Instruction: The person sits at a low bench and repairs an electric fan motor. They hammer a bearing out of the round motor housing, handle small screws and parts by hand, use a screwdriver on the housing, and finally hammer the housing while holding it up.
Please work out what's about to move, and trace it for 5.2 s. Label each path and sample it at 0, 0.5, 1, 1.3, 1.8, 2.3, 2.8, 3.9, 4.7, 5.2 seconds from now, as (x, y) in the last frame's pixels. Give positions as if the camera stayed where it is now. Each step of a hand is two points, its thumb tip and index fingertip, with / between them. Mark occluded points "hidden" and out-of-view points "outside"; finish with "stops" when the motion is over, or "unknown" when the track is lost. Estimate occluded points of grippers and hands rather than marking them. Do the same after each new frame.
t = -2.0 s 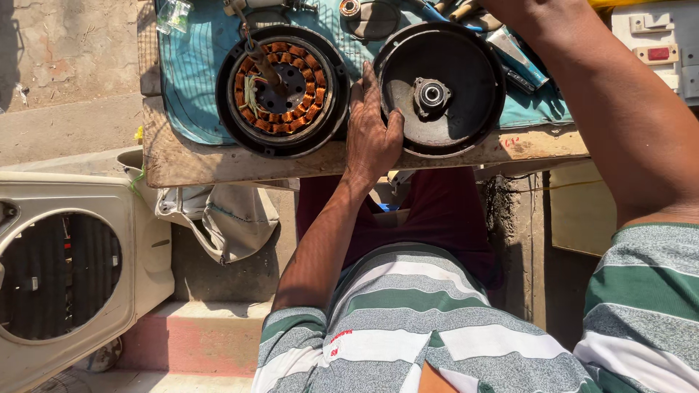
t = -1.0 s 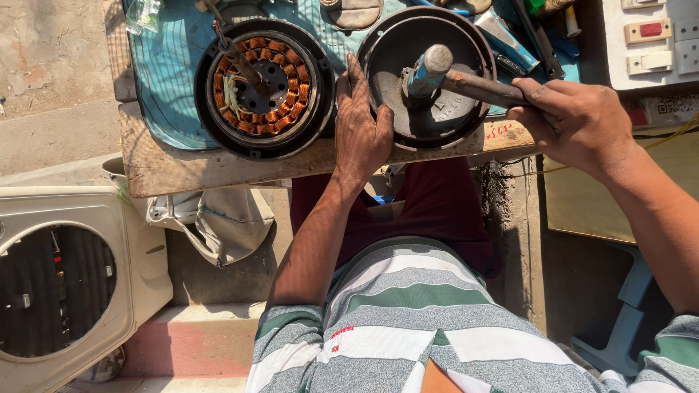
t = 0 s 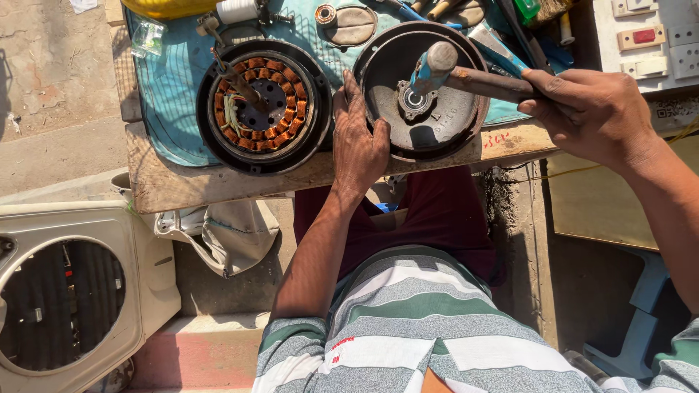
hammer with blue head: (466, 79) (494, 42) outside (550, 29) stops
round dark metal motor cover: (421, 92) (421, 92) (421, 92) (422, 90) (432, 80) (598, 32) (567, 25) (375, 57) (369, 74) (368, 84)
motor housing with copper-wound stator: (263, 106) (263, 106) (263, 106) (263, 106) (263, 106) (302, 98) (367, 99) (372, 146) hidden hidden
left hand: (383, 125)/(355, 75) (380, 125)/(357, 73) (382, 125)/(351, 76) (388, 115)/(349, 72) (194, 111)/(180, 110) (233, 89)/(238, 87) (301, 85)/(293, 81) (280, 34)/(306, 17) (290, 64)/(299, 52) (304, 83)/(299, 71)
right hand: (524, 106)/(525, 73) (539, 81)/(543, 47) (487, 11)/outside (458, 142)/(433, 124) (463, 113)/(460, 105) (595, 74)/(594, 66) (646, 58)/(644, 23) (443, 33)/(416, 24) (432, 53)/(404, 51) (431, 53)/(407, 68)

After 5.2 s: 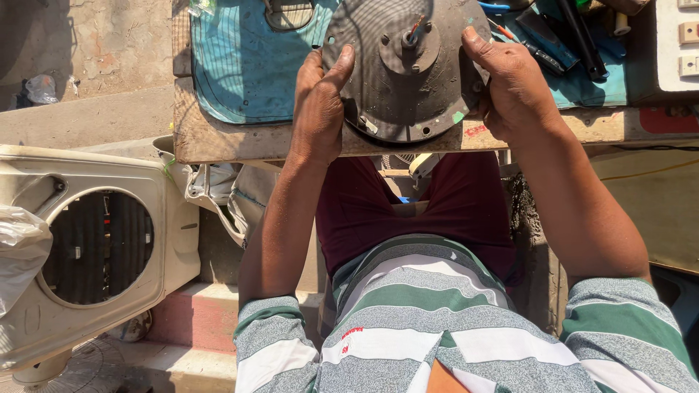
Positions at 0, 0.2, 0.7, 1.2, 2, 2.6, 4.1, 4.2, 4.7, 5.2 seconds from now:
hammer with blue head: (627, 4) hidden hidden hidden hidden hidden hidden hidden (471, 24) (504, 15)
round dark metal motor cover: (406, 59) (404, 60) (405, 63) (406, 73) (407, 66) stops
left hand: (344, 52)/(341, 43) (348, 53)/(332, 52) (346, 56)/(347, 73) (341, 57)/(335, 57) (352, 37)/(349, 28) (341, 45)/(353, 11) (411, 121)/(371, 20) stops
right hand: (475, 30)/(448, 47) (470, 32)/(457, 69) (463, 37)/(481, 91) (464, 55)/(488, 99) (467, 30)/(457, 62) (467, 35)/(468, 75) unknown

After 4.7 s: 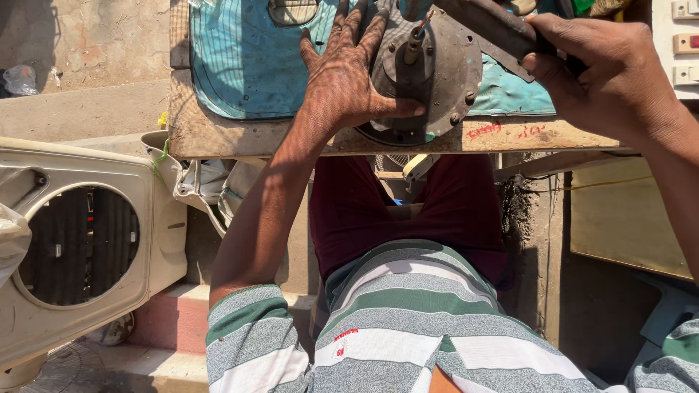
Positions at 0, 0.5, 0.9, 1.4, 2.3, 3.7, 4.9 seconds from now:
hammer with blue head: (488, 22) (520, 15) (548, 10) (553, 9) (489, 20) (485, 74) (507, 30)
left hand: (416, 122)/(379, 17) (414, 122)/(378, 18) (415, 123)/(378, 19) (414, 122)/(375, 24) (420, 121)/(380, 23) (420, 119)/(371, 25) (419, 112)/(365, 22)
right hand: (532, 59)/(527, 28) (570, 34)/(563, 21) (569, 39)/(559, 3) (577, 67)/(571, 24) (548, 60)/(544, 26) (550, 118)/(552, 76) (539, 55)/(539, 38)

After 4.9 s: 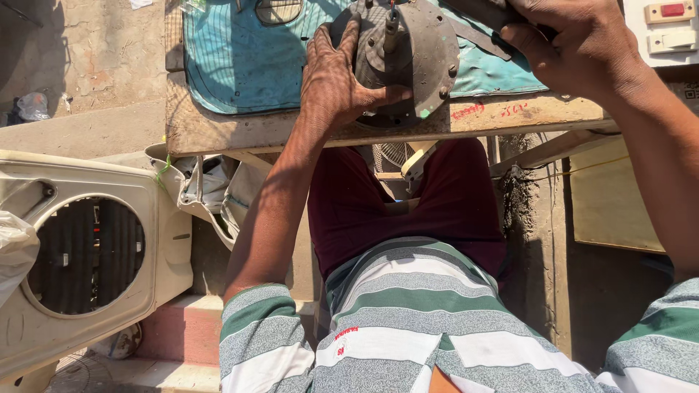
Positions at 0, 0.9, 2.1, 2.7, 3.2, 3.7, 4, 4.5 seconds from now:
hammer with blue head: (481, 11) hidden hidden (499, 46) stops
round dark metal motor cover: (393, 52) (397, 62) (393, 60) (397, 77) (399, 91) (396, 87) (395, 86) (392, 82)
left hand: (406, 100)/(349, 19) (407, 107)/(352, 27) (411, 97)/(341, 33) (335, 69)/(319, 56) (326, 94)/(327, 77) (322, 81)/(324, 71) (321, 79)/(331, 84) (317, 76)/(323, 74)
right hand: (514, 33)/(511, 16) (534, 24)/outside (530, 7)/(525, 4) (453, 62)/(456, 48) (459, 67)/(451, 57) (454, 65)/(445, 61) (419, 150)/(456, 54) (415, 134)/(447, 58)

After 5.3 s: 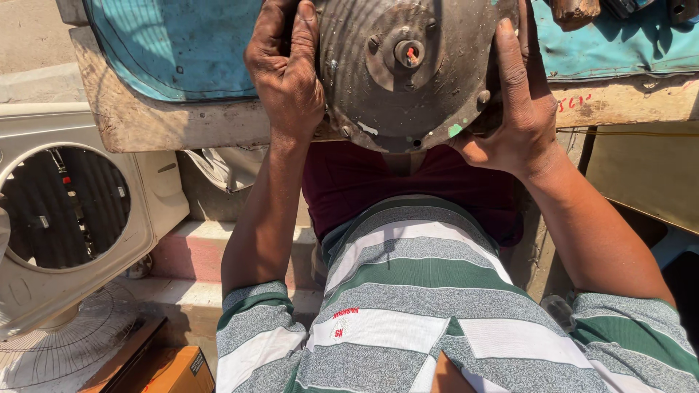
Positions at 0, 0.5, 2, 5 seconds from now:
round dark metal motor cover: (406, 59) (410, 54) (404, 43) (409, 24)
left hand: (305, 11)/outside (309, 4)/outside (407, 10)/outside (421, 121)/(452, 49)
right hand: (435, 131)/(507, 26) (440, 121)/(503, 25) outside (521, 8)/outside

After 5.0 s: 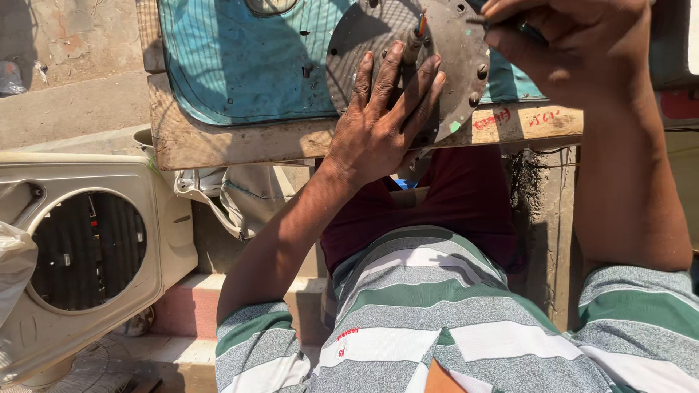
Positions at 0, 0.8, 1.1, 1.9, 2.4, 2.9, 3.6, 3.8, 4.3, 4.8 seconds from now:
small dark screw: (476, 21) (419, 146) (418, 146) (418, 145) hidden hidden hidden hidden hidden hidden
left hand: (423, 145)/(444, 83) (445, 131)/(442, 69) (438, 122)/(438, 63) (431, 112)/(430, 62) (441, 131)/(432, 58) (436, 128)/(424, 56) (439, 127)/(423, 58) (434, 122)/(419, 56) (429, 116)/(420, 57) (440, 123)/(420, 56)
right hand: (491, 40)/(496, 18) (437, 146)/(430, 132) (455, 144)/(427, 134) (457, 146)/(421, 134) (445, 134)/(428, 127) (422, 131)/(430, 123) (445, 142)/(438, 126) (428, 132)/(429, 126) (434, 126)/(438, 115) (430, 135)/(431, 126)

